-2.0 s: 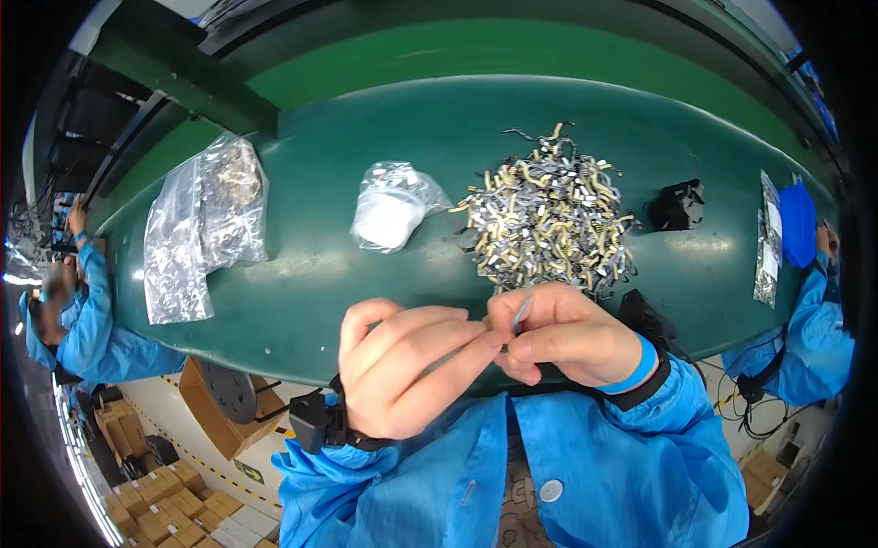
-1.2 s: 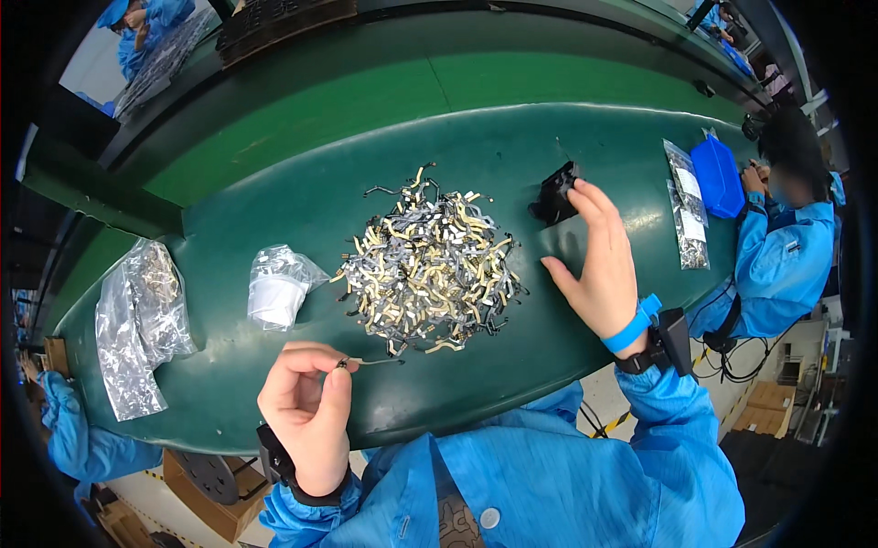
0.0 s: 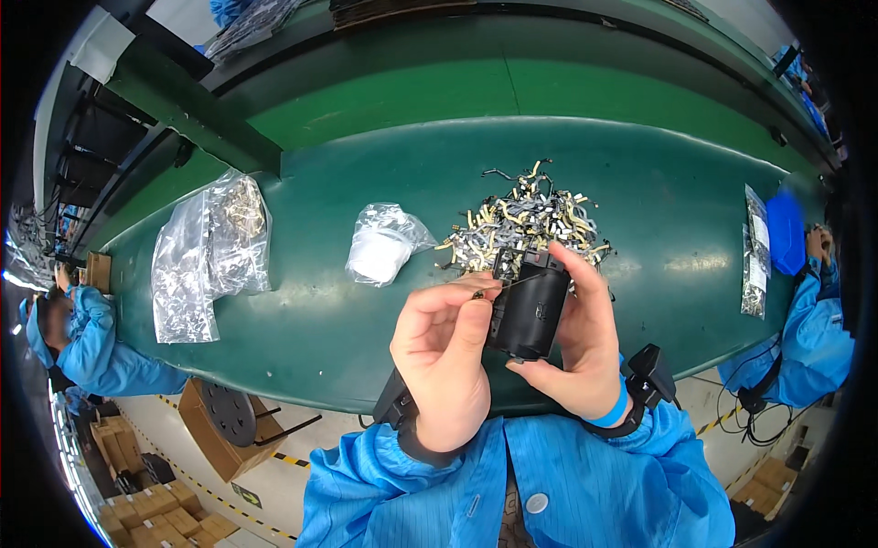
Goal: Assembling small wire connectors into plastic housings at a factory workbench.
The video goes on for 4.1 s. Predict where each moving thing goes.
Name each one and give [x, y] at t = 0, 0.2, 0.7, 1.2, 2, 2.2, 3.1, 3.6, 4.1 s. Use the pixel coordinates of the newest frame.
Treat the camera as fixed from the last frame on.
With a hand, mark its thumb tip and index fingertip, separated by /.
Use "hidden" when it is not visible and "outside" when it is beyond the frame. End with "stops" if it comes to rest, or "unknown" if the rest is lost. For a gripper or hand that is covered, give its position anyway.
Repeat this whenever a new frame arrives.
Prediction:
black plastic housing: [528, 310] [528, 304] [540, 300] [544, 297] [512, 314] [504, 320] [503, 322] [491, 332] [465, 336]
small yellow-gray flex wire connector: [502, 286] [482, 286] [502, 273] [513, 275] [493, 281] [492, 279] [504, 283] [495, 296] [482, 314]
left hand: [481, 307]/[468, 296] [454, 318]/[455, 301] [459, 333]/[492, 298] [480, 345]/[503, 305] [463, 344]/[469, 301] [464, 343]/[472, 304] [483, 351]/[485, 312] [463, 341]/[466, 318] [435, 318]/[449, 328]
right hand: [513, 365]/[555, 244] [504, 356]/[561, 243] [500, 354]/[570, 250] [501, 356]/[578, 250] [495, 369]/[544, 270] [492, 376]/[538, 274] [497, 378]/[532, 278] [490, 386]/[512, 294] [478, 377]/[479, 322]

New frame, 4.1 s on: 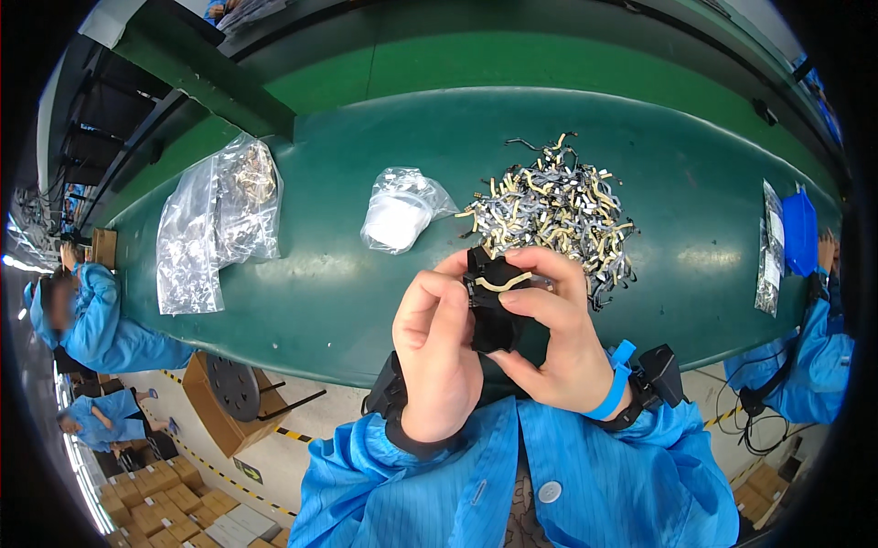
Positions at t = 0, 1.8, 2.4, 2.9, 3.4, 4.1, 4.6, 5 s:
black plastic housing: [492, 304] [494, 326] [500, 326] [500, 323] [503, 323] [500, 325] [509, 334] [516, 332]
small yellow-gray flex wire connector: [505, 285] [500, 300] [538, 305] [531, 305] [502, 294] [508, 309] [512, 319] [523, 315]
left hand: [456, 287]/[470, 299] [462, 283]/[476, 305] [466, 293]/[470, 311] [482, 295]/[479, 303] [485, 294]/[486, 303] [486, 304]/[484, 305] [489, 327]/[483, 316] [493, 328]/[488, 319]
right hand: [496, 353]/[503, 292] [539, 346]/[530, 305] [500, 358]/[506, 303] [508, 333]/[513, 307] [507, 326]/[511, 289] [506, 345]/[521, 325] [519, 355]/[535, 328] [519, 351]/[537, 314]

